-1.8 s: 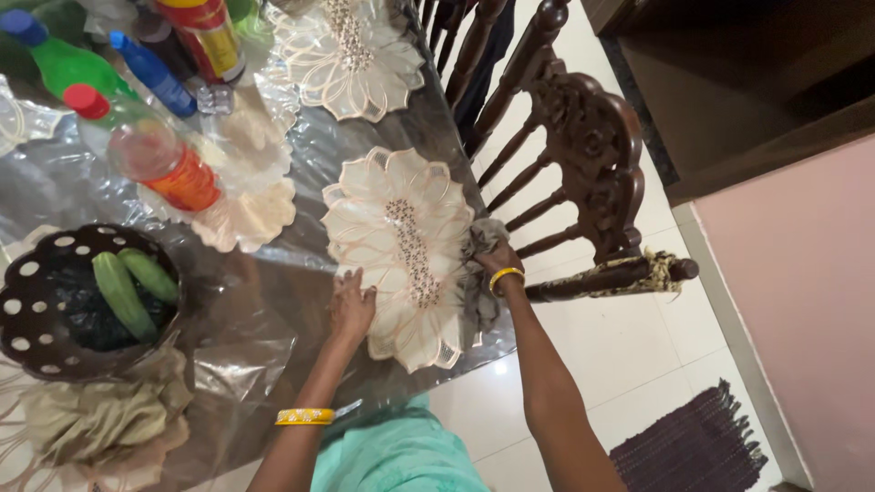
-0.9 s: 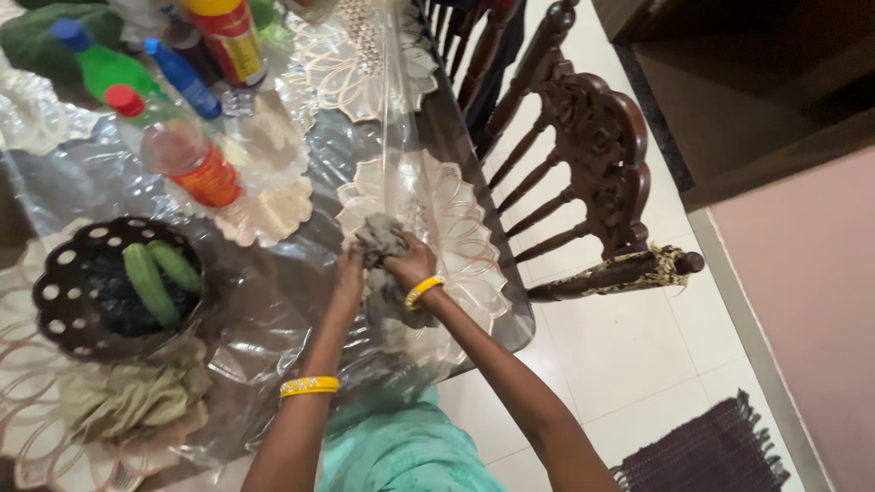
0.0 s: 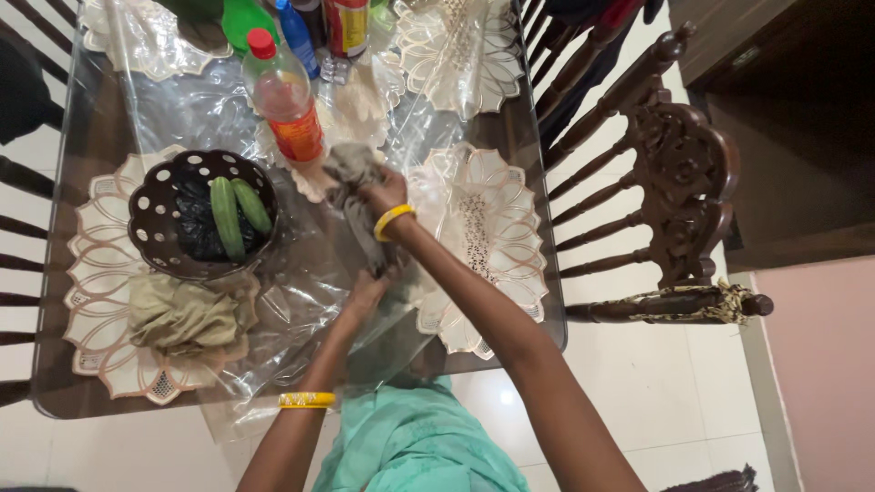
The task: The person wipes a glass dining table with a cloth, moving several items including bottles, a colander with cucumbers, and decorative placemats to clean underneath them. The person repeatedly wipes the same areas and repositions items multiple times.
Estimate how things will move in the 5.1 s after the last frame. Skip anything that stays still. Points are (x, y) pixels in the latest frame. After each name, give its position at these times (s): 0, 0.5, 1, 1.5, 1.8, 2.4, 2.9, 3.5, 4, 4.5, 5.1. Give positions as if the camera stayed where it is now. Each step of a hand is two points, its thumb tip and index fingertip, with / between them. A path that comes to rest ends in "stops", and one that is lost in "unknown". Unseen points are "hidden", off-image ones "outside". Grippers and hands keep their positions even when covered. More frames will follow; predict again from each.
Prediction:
grey wiping cloth: (355, 184) (527, 91) (561, 323) (499, 316) (368, 260) (293, 271) (419, 185) (410, 177) (392, 141) (389, 108) (413, 85)
clear plastic table cover: (328, 239) (355, 225) (368, 253) (389, 259) (337, 232) (310, 194) (321, 162) (310, 149) (315, 157) (318, 159) (333, 154)
left hand: (389, 275)/(390, 270) (375, 242)/(373, 230) (517, 336)/(503, 289) (494, 304)/(474, 256) (297, 256)/(311, 220) (246, 226)/(207, 158) (310, 142)/(310, 101) (250, 121)/(255, 79) (291, 144)/(294, 144) (306, 162)/(304, 161) (315, 146)/(303, 101)
right hand: (365, 186)/(366, 163) (548, 85)/(551, 70) (552, 295)/(542, 292) (482, 294)/(469, 276) (352, 237)/(351, 225) (266, 230)/(262, 223) (419, 159)/(415, 154) (406, 159)/(403, 155) (411, 113)/(395, 119) (408, 69)/(387, 63) (406, 96)/(418, 76)

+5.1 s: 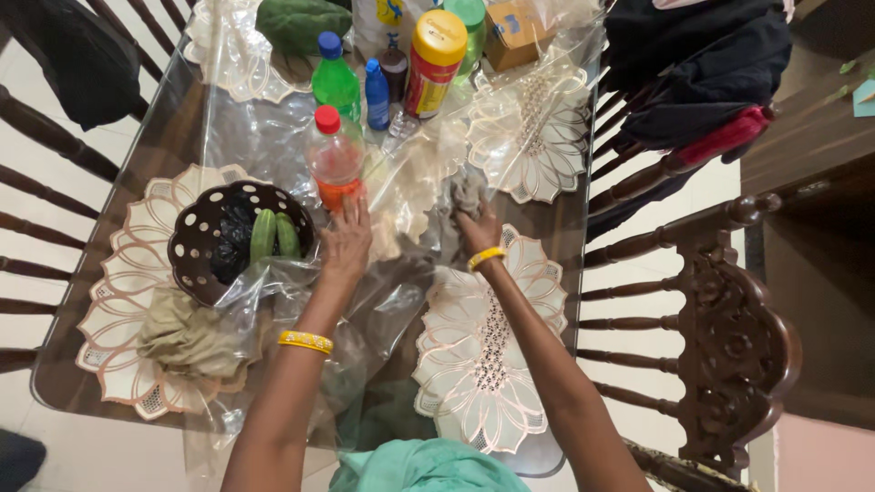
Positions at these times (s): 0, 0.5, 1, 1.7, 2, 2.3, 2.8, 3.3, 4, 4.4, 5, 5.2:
grey wiping cloth: (465, 202) (417, 271) (470, 302) (437, 242) (445, 215) (495, 168) (468, 174) (441, 184) (503, 101) (447, 177) (520, 124) (485, 140)
clear plastic table cover: (372, 246) (359, 235) (367, 234) (383, 222) (391, 180) (406, 157) (396, 160) (404, 150) (416, 137) (413, 137) (420, 138) (413, 141)
left hand: (357, 236)/(357, 196) (362, 236)/(346, 222) (354, 249)/(356, 250) (427, 246)/(424, 222) (420, 220)/(405, 194) (420, 226)/(404, 192) (410, 208)/(383, 179) (418, 169)/(403, 152) (434, 193)/(414, 153) (426, 197)/(409, 158) (430, 189)/(419, 152) (430, 191)/(419, 155)
right hand: (456, 213)/(472, 192) (406, 282)/(414, 239) (468, 327)/(468, 286) (411, 268)/(407, 230) (427, 231)/(422, 203) (495, 138)/(507, 114) (421, 172)/(426, 147) (431, 196)/(435, 181) (496, 106)/(500, 78) (446, 191)/(441, 159) (504, 102)/(518, 91) (450, 126)/(466, 122)

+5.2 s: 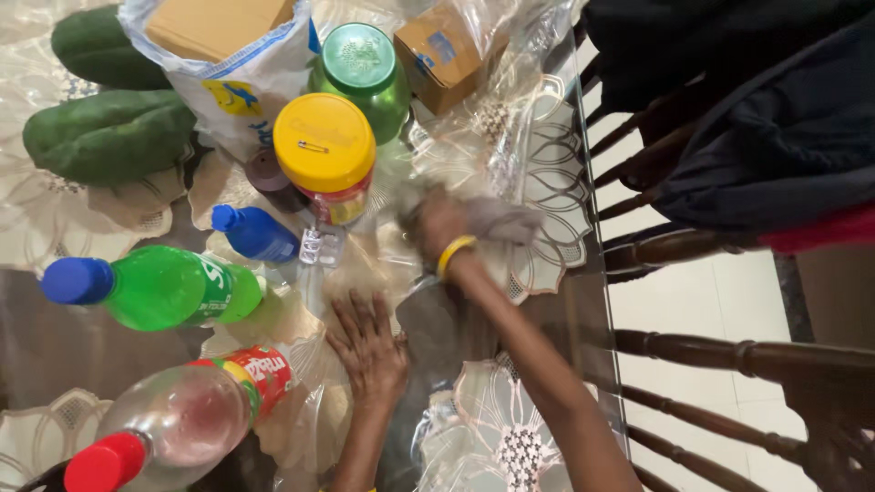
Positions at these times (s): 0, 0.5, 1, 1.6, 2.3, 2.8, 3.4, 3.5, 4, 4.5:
grey wiping cloth: (462, 221) (504, 138) (442, 287) (500, 146) (540, 262) (581, 297) (544, 404) (546, 410) (547, 375) (609, 273)
clear plastic table cover: (358, 280) (364, 267) (362, 283) (373, 275) (376, 288) (380, 298) (364, 432) stops
left hand: (403, 334)/(374, 292) (407, 330)/(375, 287) (401, 325)/(377, 300) (409, 326)/(381, 283) (411, 322)/(385, 283) (413, 313)/(387, 274) (486, 447)/(473, 403) (509, 478)/(491, 432) (518, 425)/(510, 378) (533, 423)/(524, 375)
right hand: (409, 218)/(430, 200) (507, 131)/(506, 104) (432, 314)/(424, 287) (497, 157)/(508, 129) (530, 261)/(529, 239) (574, 309)/(589, 279) (522, 428)/(515, 402) (520, 441)/(513, 414) (519, 379)/(523, 346) (591, 288)/(613, 264)

